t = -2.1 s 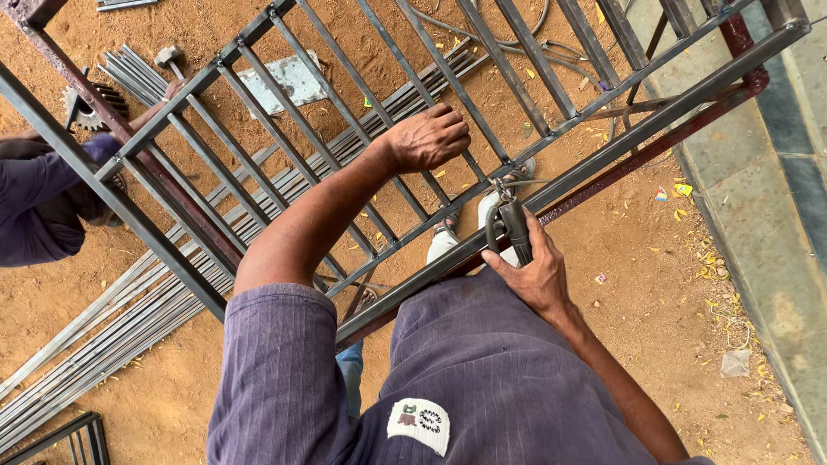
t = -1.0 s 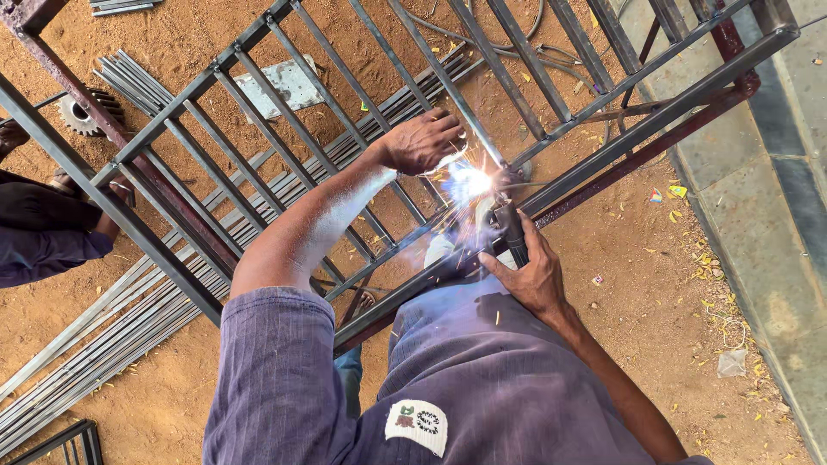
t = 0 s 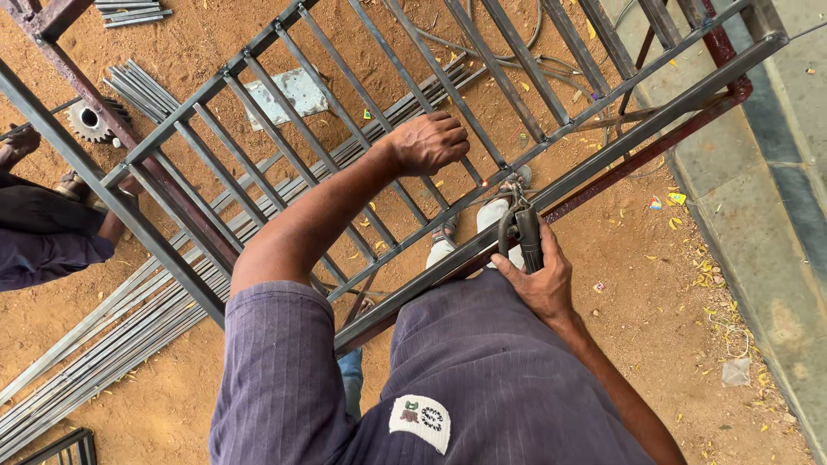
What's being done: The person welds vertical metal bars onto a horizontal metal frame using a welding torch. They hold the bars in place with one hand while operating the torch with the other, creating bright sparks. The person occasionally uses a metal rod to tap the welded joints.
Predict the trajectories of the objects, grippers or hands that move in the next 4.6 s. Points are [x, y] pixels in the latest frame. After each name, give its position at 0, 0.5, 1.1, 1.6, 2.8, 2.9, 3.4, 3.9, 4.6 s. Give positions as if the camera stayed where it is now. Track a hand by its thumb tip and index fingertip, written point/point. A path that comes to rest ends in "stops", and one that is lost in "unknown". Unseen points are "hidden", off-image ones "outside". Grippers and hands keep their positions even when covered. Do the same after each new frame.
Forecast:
black welding electrode holder: [526, 234] [530, 232] [528, 231] [516, 241] [463, 237] stops
left hand: [456, 151]/[453, 149] [461, 138]/[445, 152] [385, 132]/[385, 122] [386, 160]/[403, 157] [414, 151]/[410, 151] stops
right hand: [494, 259]/[533, 212] [496, 255]/[535, 210] [494, 254]/[526, 210] [479, 261]/[519, 223] [434, 265]/[468, 220] stops

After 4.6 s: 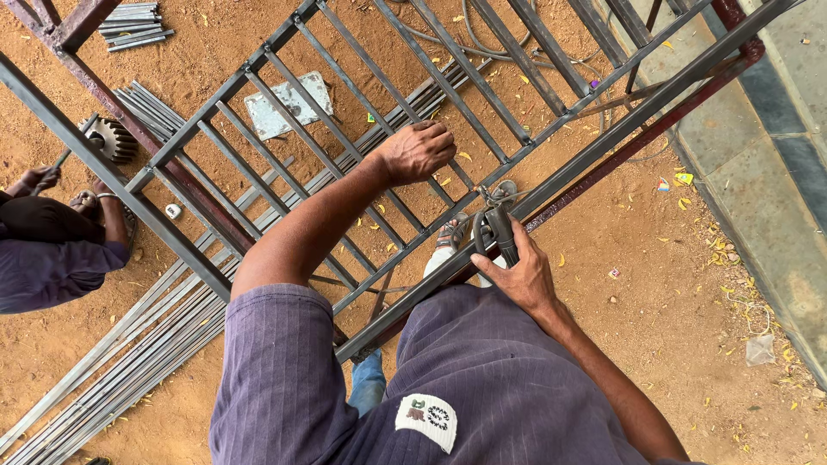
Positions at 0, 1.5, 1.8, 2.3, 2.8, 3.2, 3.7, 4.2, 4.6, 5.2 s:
black welding electrode holder: [501, 232] [509, 234] [514, 237] [514, 243] [514, 242] [507, 242] [500, 243] [492, 241] stops
short used welding electrode: hidden [486, 194] [484, 207] [484, 212] [483, 211] hidden hidden hidden hidden hidden
left hand: [445, 151]/[445, 150] [441, 153]/[445, 151] [446, 150]/[443, 150] [451, 155]/[436, 167] [428, 133]/[416, 143] [412, 159]/[423, 154] [429, 165]/[420, 162] stops

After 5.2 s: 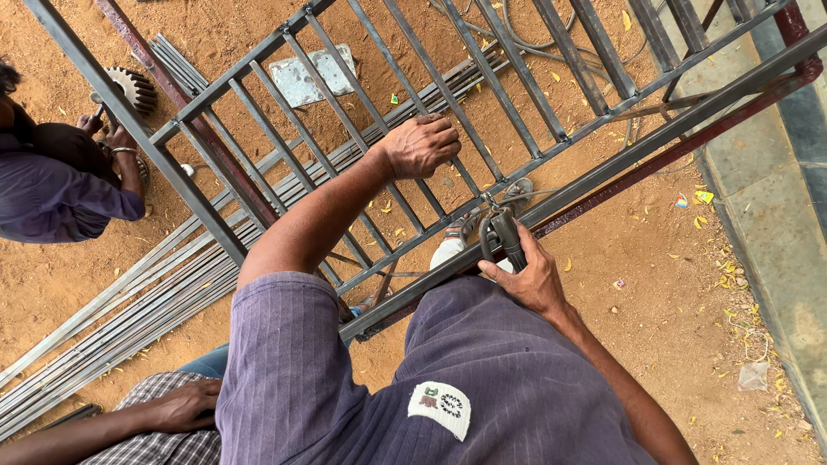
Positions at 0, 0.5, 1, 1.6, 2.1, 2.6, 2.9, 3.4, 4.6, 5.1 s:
black welding electrode holder: [507, 239] [507, 239] [504, 240] [524, 236] [566, 244] [587, 248] [644, 248] [825, 245] [690, 190] [664, 158]
short used welding electrode: hidden hidden hidden [496, 205] [546, 201] hidden hidden hidden hidden hidden
left hand: [455, 151]/[445, 148] [441, 156]/[448, 147] [436, 159]/[454, 146] [445, 146]/[444, 149] [450, 159]/[448, 152] [438, 149]/[431, 158] [420, 125]/[418, 129] [386, 126]/[379, 134] [308, 149]/[306, 158] [327, 157]/[320, 168]
right hand: [483, 268]/[509, 220] [483, 268]/[510, 221] [481, 269]/[511, 219] [493, 259]/[525, 215] [530, 258]/[568, 232] [551, 258]/[586, 240] [609, 252]/[635, 241] [787, 241]/[826, 240] [671, 218]/[696, 198] [652, 187]/[677, 173]

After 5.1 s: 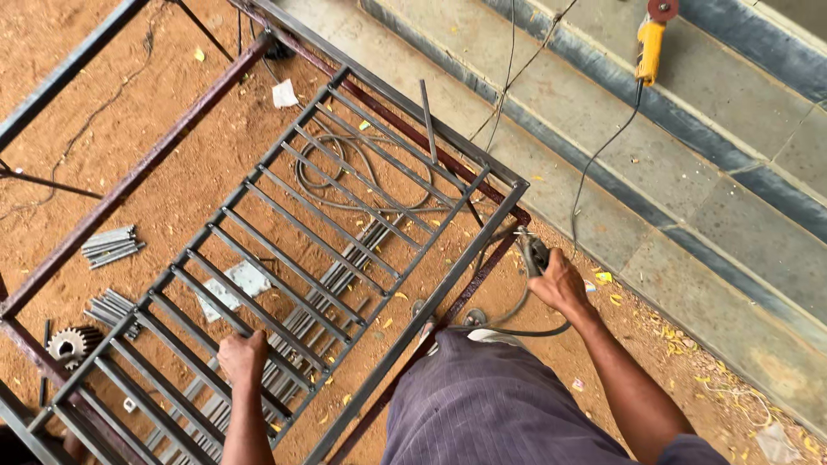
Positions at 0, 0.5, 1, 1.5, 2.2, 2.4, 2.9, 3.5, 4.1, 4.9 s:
black welding electrode holder: [535, 254] [573, 230] [542, 237] [545, 240] [568, 249] [571, 263] [559, 298] [544, 271] [522, 251] [466, 314]
left hand: [255, 335]/[251, 346] [262, 326]/[257, 330] [259, 334]/[249, 335] [253, 339]/[252, 341] [279, 321]/[272, 333] [277, 305]/[275, 317] [276, 309]/[266, 308] [299, 327]/[291, 325] [408, 396]/[399, 396] outside
right hand: [536, 281]/[552, 263] [575, 258]/[579, 247] [549, 257]/[555, 252] [553, 263]/[560, 250] [555, 269]/[574, 254] [559, 286]/[579, 267] [543, 323]/[562, 317] [523, 290]/[556, 271] [526, 280]/[532, 241] [485, 337]/[472, 310]

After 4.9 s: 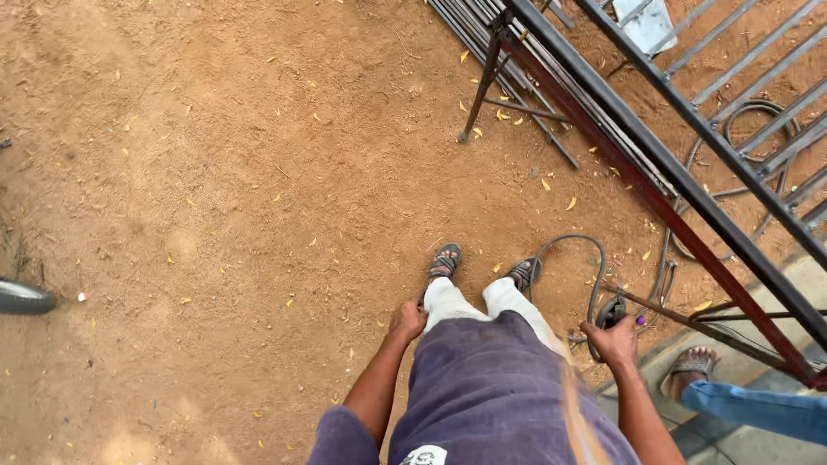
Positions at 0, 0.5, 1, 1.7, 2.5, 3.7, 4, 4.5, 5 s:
black welding electrode holder: [610, 316] [631, 392] [623, 411] [628, 458] outside outside outside outside outside
left hand: [422, 315]/[420, 308] [400, 316]/[395, 313] [399, 312]/[401, 305] [536, 321]/[539, 308] [601, 334]/[595, 324] outside outside outside outside/[826, 398]
right hand: [580, 327]/[609, 322] [595, 379]/[641, 397] [589, 396]/[625, 416] [606, 429]/outside [614, 440]/outside outside outside outside outside

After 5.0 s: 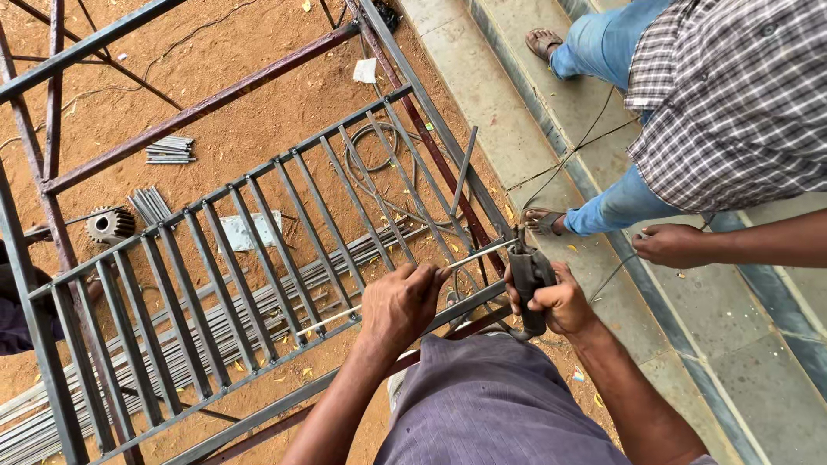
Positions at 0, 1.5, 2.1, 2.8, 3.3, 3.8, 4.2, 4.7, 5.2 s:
black welding electrode holder: [530, 282] [549, 292] [507, 312] hidden hidden [566, 168] [509, 189] [481, 203] [467, 217]
long pale welding electrode: [407, 287] [396, 265] [371, 243] [477, 51] outside [429, 113] [399, 148] [386, 155] [375, 169]
left hand: [446, 273]/[430, 282] [372, 266]/[366, 261] [339, 235]/[337, 232] [364, 210]/[348, 208] [385, 203]/[370, 212] [386, 213]/[376, 220] stops
right hand: [540, 306]/[510, 277] [552, 323]/[522, 260] [487, 354]/[494, 293] [617, 214]/[596, 217] [667, 202]/[647, 190] [539, 219]/[557, 149] [485, 231]/[498, 161] [457, 245]/[472, 177] [445, 257]/[455, 188]

